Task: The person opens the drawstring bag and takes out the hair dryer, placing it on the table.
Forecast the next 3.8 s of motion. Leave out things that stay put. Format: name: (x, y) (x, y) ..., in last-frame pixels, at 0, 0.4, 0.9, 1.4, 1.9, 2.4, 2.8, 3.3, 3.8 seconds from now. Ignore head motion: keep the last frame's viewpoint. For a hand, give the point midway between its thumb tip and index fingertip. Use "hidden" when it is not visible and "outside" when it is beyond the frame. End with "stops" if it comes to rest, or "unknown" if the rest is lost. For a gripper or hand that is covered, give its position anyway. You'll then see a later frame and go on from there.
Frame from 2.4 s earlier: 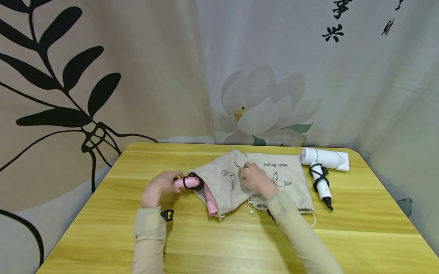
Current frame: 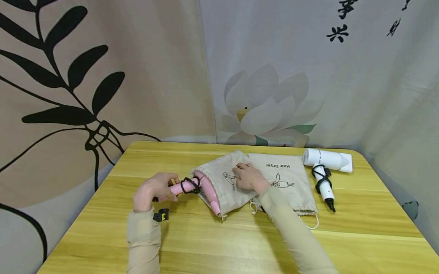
pink hair dryer: (201, 182) (198, 183) (194, 184) (183, 181) (180, 176) (175, 171) (168, 164) (165, 160) (163, 158)
beige drawstring bag: (227, 181) (227, 182) (227, 182) (227, 181) (228, 179) (229, 178) (224, 177) (217, 178) (216, 179)
left hand: (174, 193) (172, 195) (165, 197) (152, 196) (152, 190) (148, 187) (147, 184) (148, 179) (148, 177)
right hand: (231, 173) (231, 173) (231, 173) (231, 173) (217, 182) (219, 188) (221, 187) (221, 191) (222, 191)

